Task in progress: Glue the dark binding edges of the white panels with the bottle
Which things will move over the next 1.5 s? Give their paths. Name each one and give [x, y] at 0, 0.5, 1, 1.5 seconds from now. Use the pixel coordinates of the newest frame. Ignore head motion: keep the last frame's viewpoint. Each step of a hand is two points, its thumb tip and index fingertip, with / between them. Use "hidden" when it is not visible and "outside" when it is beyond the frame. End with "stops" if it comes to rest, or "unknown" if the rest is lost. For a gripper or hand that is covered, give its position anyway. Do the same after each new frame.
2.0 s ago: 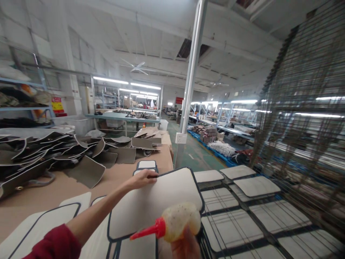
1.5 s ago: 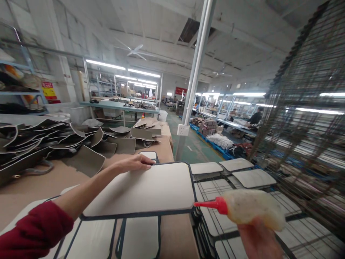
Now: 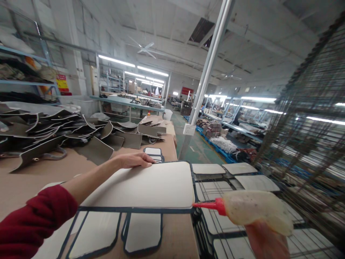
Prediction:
glue bottle with red nozzle: [252, 209] [252, 208] [250, 202] [251, 201]
right hand: [251, 213]/[257, 196] [253, 215]/[259, 199] [250, 208]/[255, 193] [255, 207]/[260, 195]

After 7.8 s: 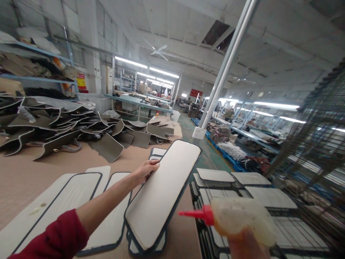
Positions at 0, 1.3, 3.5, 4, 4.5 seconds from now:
glue bottle with red nozzle: hidden [232, 197] [283, 241] [271, 217] [266, 221]
white panel with dark binding: [163, 193] [172, 194] [204, 223] [197, 205] [200, 206]
left hand: [167, 167]/[165, 164] [174, 167]/[172, 166] [205, 202]/[210, 192] [199, 189]/[205, 184] [203, 190]/[209, 187]

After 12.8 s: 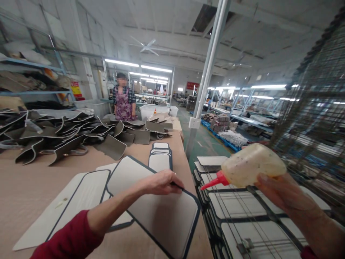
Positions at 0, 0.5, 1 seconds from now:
glue bottle with red nozzle: [249, 167] [222, 161] [211, 160]
white panel with dark binding: [154, 205] [147, 193] [143, 186]
left hand: [181, 194]/[182, 198] [173, 188]/[174, 190] [167, 188]/[169, 186]
right hand: [253, 170]/[243, 156] [225, 159]/[218, 149] [213, 158]/[213, 146]

